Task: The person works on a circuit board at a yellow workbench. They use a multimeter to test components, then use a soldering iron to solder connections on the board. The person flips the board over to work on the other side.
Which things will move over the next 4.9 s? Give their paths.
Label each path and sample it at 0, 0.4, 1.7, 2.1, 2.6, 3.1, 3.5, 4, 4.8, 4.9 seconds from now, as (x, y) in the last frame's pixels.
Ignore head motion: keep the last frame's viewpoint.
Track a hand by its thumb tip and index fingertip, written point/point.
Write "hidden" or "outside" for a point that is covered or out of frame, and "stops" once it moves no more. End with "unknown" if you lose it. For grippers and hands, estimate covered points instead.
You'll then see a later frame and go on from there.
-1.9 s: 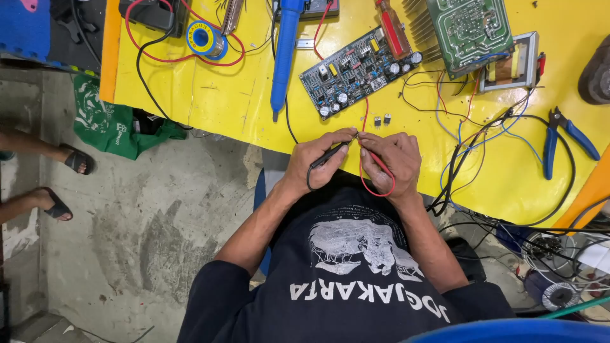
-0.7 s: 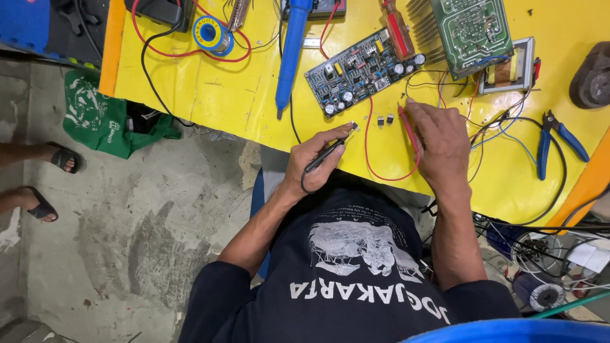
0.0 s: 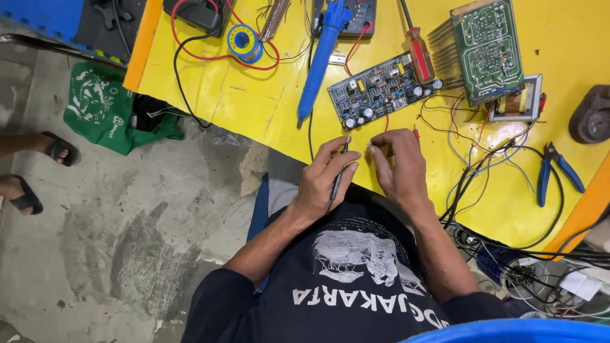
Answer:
black multimeter probe: (338, 177) (342, 180) (331, 134) (329, 134) (328, 135) (327, 136) (349, 146) stops
left hand: (352, 163)/(357, 155) (364, 167)/(367, 157) (340, 120)/(332, 99) (338, 121)/(333, 100) (337, 121)/(333, 101) (337, 121)/(334, 100) (315, 140)/(334, 108) (332, 112)/(326, 88) (333, 113)/(330, 94) (333, 113)/(330, 93)
right hand: (372, 147)/(374, 141) (376, 161)/(382, 149) (343, 93)/(347, 90) (342, 90)/(350, 90) (342, 92)/(347, 95) (347, 95)/(346, 97) (341, 97)/(344, 95) (343, 94)/(343, 93) (345, 100)/(346, 101) (345, 99)/(347, 101)

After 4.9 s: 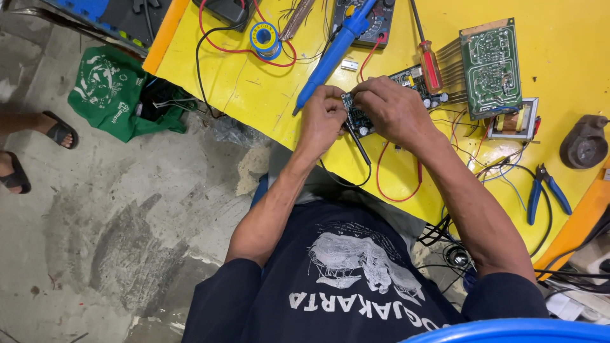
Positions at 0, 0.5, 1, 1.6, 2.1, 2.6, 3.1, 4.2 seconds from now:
small silver heatsink: (350, 65) (350, 65) (372, 73) (404, 86) (428, 128) (376, 72) (375, 69) (358, 81)
left hand: (343, 114)/(341, 95) (347, 110)/(342, 95) (349, 106)/(343, 91) (354, 98)/(348, 82) (350, 97)/(344, 81) (354, 92)/(348, 74) (353, 92)/(347, 73) (354, 92)/(353, 76)
right hand: (356, 100)/(358, 102) (355, 102)/(356, 102) (349, 56)/(362, 67) (402, 86)/(410, 82) (422, 133)/(427, 118) (375, 77)/(375, 56) (375, 78)/(372, 57) (356, 83)/(360, 72)

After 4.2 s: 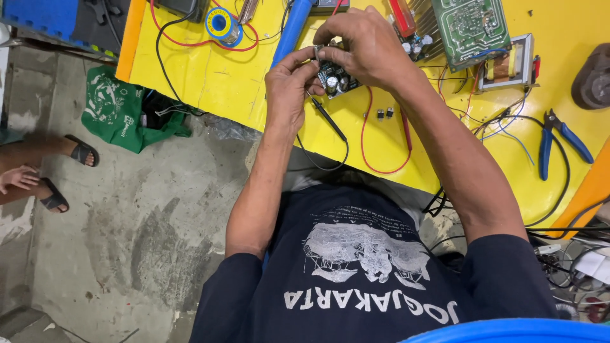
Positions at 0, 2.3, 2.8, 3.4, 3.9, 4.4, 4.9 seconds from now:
dark circuit board with capacitors: (368, 57) (366, 63) (361, 60) (359, 58) (355, 65) (362, 62) (361, 62)
left hand: (319, 65)/(316, 48) (324, 73)/(319, 59) stops
right hand: (317, 55)/(318, 42) outside (337, 57)/(341, 56) (333, 62)/(331, 59) (332, 26)/(335, 27) (357, 50)/(355, 42) (318, 53)/(317, 45)

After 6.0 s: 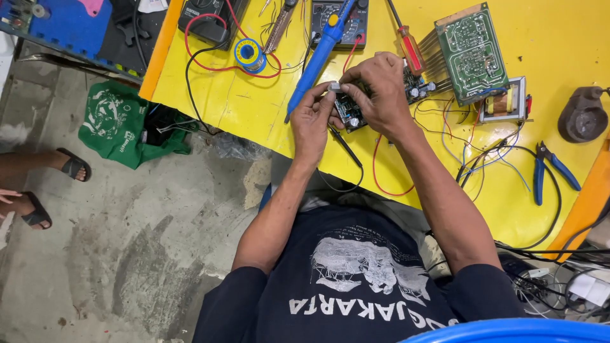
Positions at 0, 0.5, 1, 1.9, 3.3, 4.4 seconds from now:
right hand: (340, 86)/(346, 81) (352, 90)/(357, 85) (350, 104)/(350, 99) (352, 102)/(356, 93) (341, 79)/(349, 80) (355, 71)/(362, 69)

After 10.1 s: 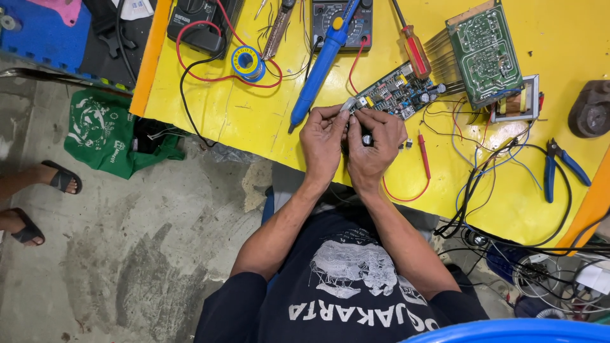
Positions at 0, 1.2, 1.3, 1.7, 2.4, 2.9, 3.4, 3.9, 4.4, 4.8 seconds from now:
right hand: (352, 115)/(356, 114) (380, 113)/(379, 111) (373, 117)/(372, 115) (357, 121)/(359, 124) (365, 117)/(368, 124) (370, 115)/(368, 115) (366, 116)/(370, 113) (361, 117)/(361, 115) (356, 115)/(356, 113) (355, 115)/(361, 113)

